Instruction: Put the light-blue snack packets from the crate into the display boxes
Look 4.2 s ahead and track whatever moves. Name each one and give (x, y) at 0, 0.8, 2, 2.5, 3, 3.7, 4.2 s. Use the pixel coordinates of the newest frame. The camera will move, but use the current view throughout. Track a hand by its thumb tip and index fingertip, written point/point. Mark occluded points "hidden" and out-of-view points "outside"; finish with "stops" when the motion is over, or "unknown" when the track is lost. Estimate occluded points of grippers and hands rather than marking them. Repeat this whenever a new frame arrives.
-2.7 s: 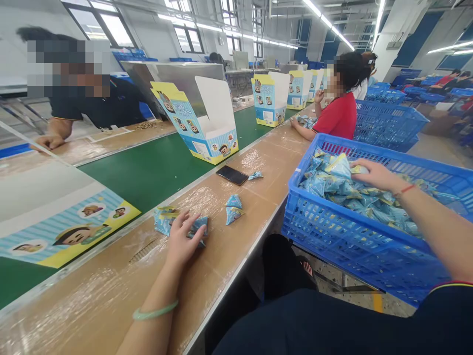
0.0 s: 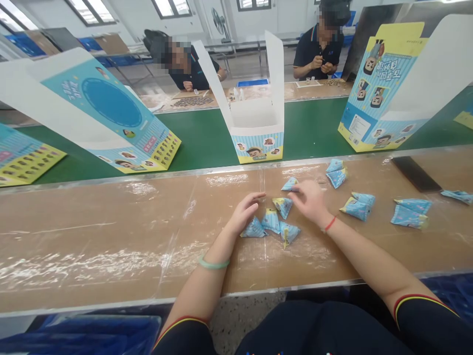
light-blue pyramid snack packet: (253, 229) (253, 229) (253, 229) (253, 229) (253, 229) (270, 226) (269, 224)
light-blue pyramid snack packet: (271, 221) (271, 221) (271, 221) (288, 218) (338, 211) (308, 228) (353, 86)
light-blue pyramid snack packet: (289, 234) (289, 234) (344, 225) (357, 217) (355, 230) (352, 244) (401, 82)
light-blue pyramid snack packet: (282, 207) (310, 192) (334, 186) stops
light-blue pyramid snack packet: (290, 184) (321, 176) stops
left hand: (259, 204)/(265, 195) (272, 201)/(276, 193) (297, 199)/(297, 191) (302, 198)/(301, 189) (308, 194)/(305, 187) (325, 222)/(315, 196) (331, 222)/(317, 200)
right hand: (288, 194)/(290, 189) (312, 201)/(310, 188) (358, 230)/(351, 212) (318, 208)/(310, 204) (429, 195)/(419, 192) (356, 259)/(349, 237) (409, 69)/(411, 62)

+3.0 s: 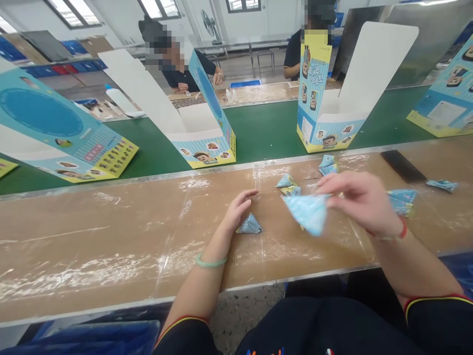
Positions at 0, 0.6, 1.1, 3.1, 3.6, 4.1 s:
light-blue pyramid snack packet: (250, 225) (250, 228) (248, 226) hidden (252, 209) (267, 213)
light-blue pyramid snack packet: (309, 212) (286, 229) (321, 87) hidden hidden hidden
light-blue pyramid snack packet: (295, 235) (296, 249) (342, 86) hidden hidden hidden
left hand: (251, 201)/(256, 192) (264, 229)/(264, 202) (271, 228)/(268, 205) unknown
right hand: (316, 207)/(312, 204) (298, 264)/(295, 242) (342, 75)/(349, 67) outside outside outside

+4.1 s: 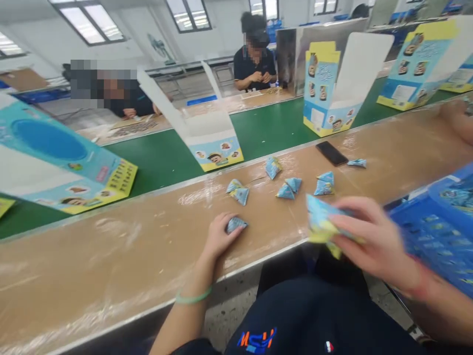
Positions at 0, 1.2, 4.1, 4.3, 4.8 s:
light-blue pyramid snack packet: (236, 225) (250, 226) (312, 201) (311, 205) (322, 208)
light-blue pyramid snack packet: (322, 212) (264, 202) (247, 204) stops
light-blue pyramid snack packet: (330, 236) (250, 214) stops
light-blue pyramid snack packet: hidden hidden hidden (362, 187) (332, 208)
left hand: (243, 226)/(239, 217) (254, 227)/(251, 222) (313, 204)/(312, 192) (312, 209)/(309, 190) (328, 215)/(327, 196)
right hand: (333, 232)/(325, 221) (261, 207)/(258, 202) unknown

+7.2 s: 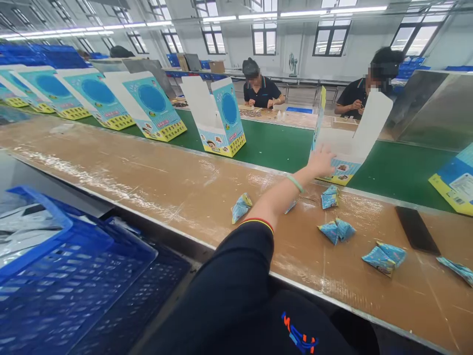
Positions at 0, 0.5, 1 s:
left hand: (332, 170)/(335, 158) (255, 198)/(255, 180) (258, 215)/(256, 204)

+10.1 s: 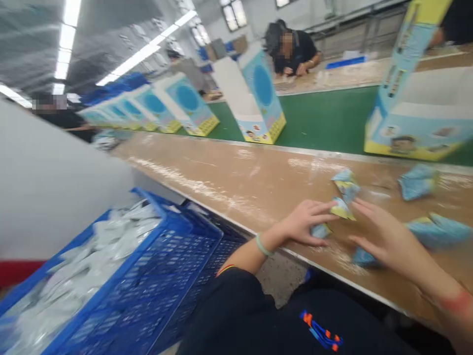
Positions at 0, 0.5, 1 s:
light-blue pyramid snack packet: (341, 209) outside hidden
left hand: (328, 248)/(337, 220) (319, 240)/(328, 206) (319, 235)/(326, 209)
right hand: (353, 236)/(349, 206) (448, 255)/(404, 241) outside

